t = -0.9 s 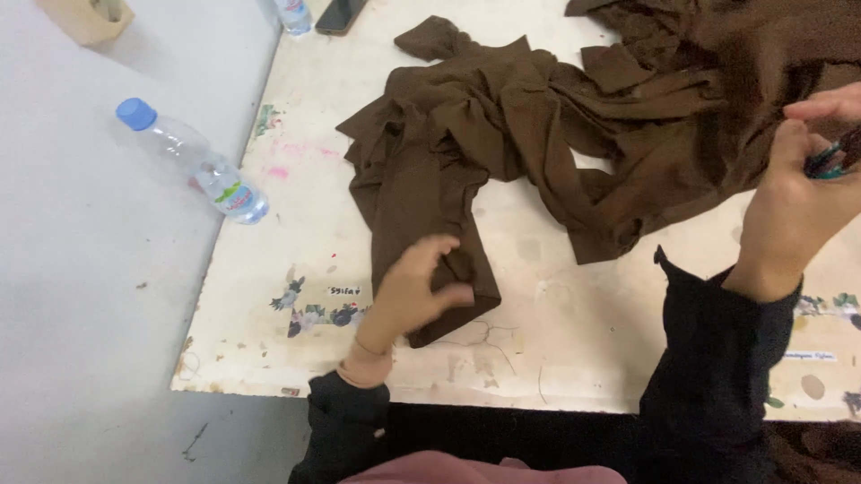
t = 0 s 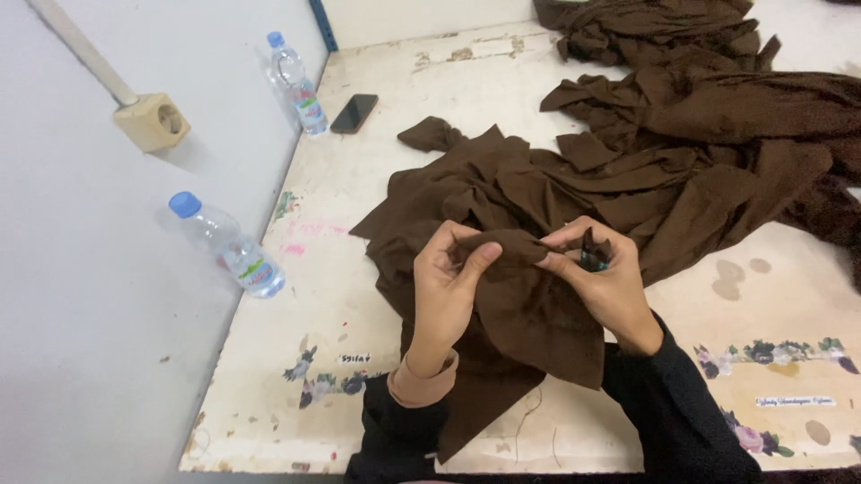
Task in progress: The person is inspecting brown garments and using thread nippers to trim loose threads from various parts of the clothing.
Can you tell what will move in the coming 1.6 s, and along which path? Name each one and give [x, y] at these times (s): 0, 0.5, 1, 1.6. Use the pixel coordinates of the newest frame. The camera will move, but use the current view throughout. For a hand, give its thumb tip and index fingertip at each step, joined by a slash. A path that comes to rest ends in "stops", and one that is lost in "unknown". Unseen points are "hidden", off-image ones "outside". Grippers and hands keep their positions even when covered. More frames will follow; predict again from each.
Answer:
thread nippers: [592, 253] [638, 270] [615, 266] [644, 238]
left hand: [494, 242]/[489, 246] [542, 312]/[599, 320] [513, 279]/[512, 282] [438, 265]/[430, 236]
right hand: [532, 261]/[538, 243] [587, 246]/[585, 258] [577, 264]/[562, 250] [589, 221]/[588, 229]

